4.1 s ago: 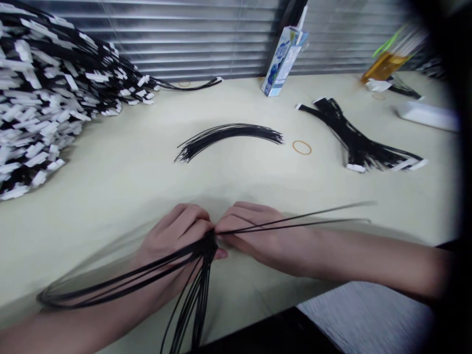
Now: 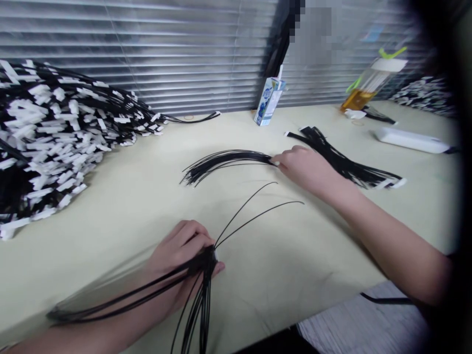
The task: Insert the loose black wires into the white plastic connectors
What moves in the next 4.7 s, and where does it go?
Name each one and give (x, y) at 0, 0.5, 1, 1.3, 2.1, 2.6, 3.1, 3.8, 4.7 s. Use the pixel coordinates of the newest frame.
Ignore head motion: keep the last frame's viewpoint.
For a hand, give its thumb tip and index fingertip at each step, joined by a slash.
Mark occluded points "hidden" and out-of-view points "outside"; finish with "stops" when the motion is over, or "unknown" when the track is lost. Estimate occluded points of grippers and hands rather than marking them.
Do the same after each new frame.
single black wire: hidden (229, 150) (326, 210) (236, 195) (259, 209) (278, 246) (269, 222) (253, 212) hidden

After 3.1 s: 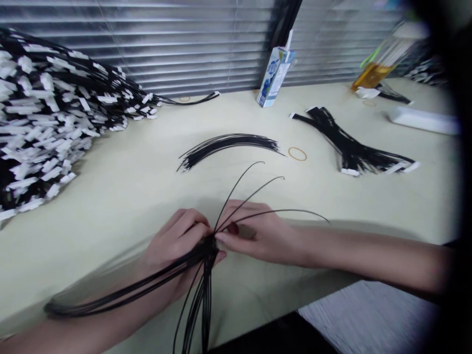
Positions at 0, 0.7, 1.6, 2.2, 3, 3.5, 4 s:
single black wire: (274, 210) (255, 199) hidden hidden hidden hidden hidden
single black wire: hidden hidden (286, 100) (253, 199) (275, 233) (261, 165) (255, 208)
right hand: (220, 237)/(219, 242) (284, 153)/(284, 154) (277, 165)/(272, 167) (224, 240)/(220, 242) (223, 247)/(221, 252) (278, 137)/(267, 145) (275, 146)/(272, 150)

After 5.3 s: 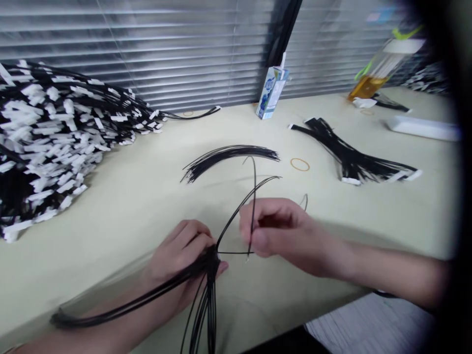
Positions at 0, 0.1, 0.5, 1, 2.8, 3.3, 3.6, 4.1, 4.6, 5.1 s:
single black wire: (245, 253) (242, 252) (260, 199) (257, 196) hidden hidden hidden hidden hidden hidden
single black wire: (254, 197) (269, 203) (232, 204) (226, 203) (252, 186) hidden hidden hidden hidden hidden
pair of black wires: hidden hidden hidden hidden hidden hidden hidden (238, 145) (274, 192) (269, 218)
right hand: (247, 243)/(252, 247) (255, 280)/(262, 285) (225, 251)/(223, 256) (225, 250)/(224, 254) (261, 171)/(257, 178) (277, 157)/(274, 158) (281, 151)/(279, 152) (280, 152)/(279, 153) (258, 206)/(257, 206) (228, 249)/(222, 249)

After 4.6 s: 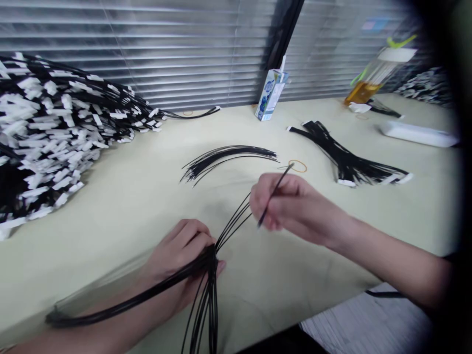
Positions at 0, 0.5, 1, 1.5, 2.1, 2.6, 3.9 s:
pair of black wires: (274, 192) (268, 218) (273, 220) (275, 219) (272, 225) (303, 242) (291, 285)
right hand: (258, 205)/(258, 205) (227, 248)/(221, 248) (228, 248)/(221, 250) (230, 248)/(219, 251) (227, 250)/(218, 252) (235, 253)/(227, 258) (233, 250)/(227, 254)

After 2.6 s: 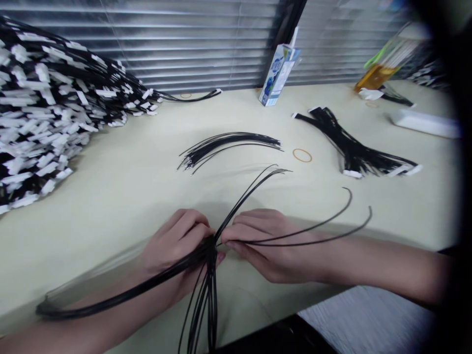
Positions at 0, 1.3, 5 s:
pair of black wires: (310, 235) (293, 277) (286, 273)
right hand: (236, 244)/(227, 249) (233, 241)/(226, 245) (223, 244)/(227, 245)

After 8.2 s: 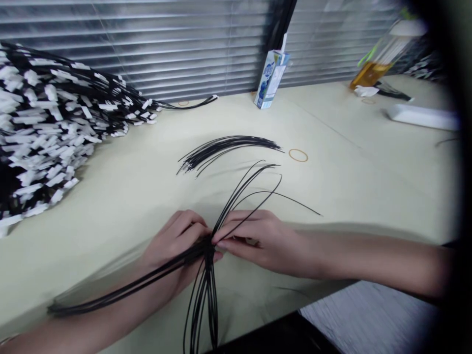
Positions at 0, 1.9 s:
black wire harness with white connectors: (204, 247) (166, 197)
left hand: (214, 248)/(212, 243) (206, 229)/(202, 231)
right hand: (221, 245)/(211, 250) (159, 193)/(179, 210)

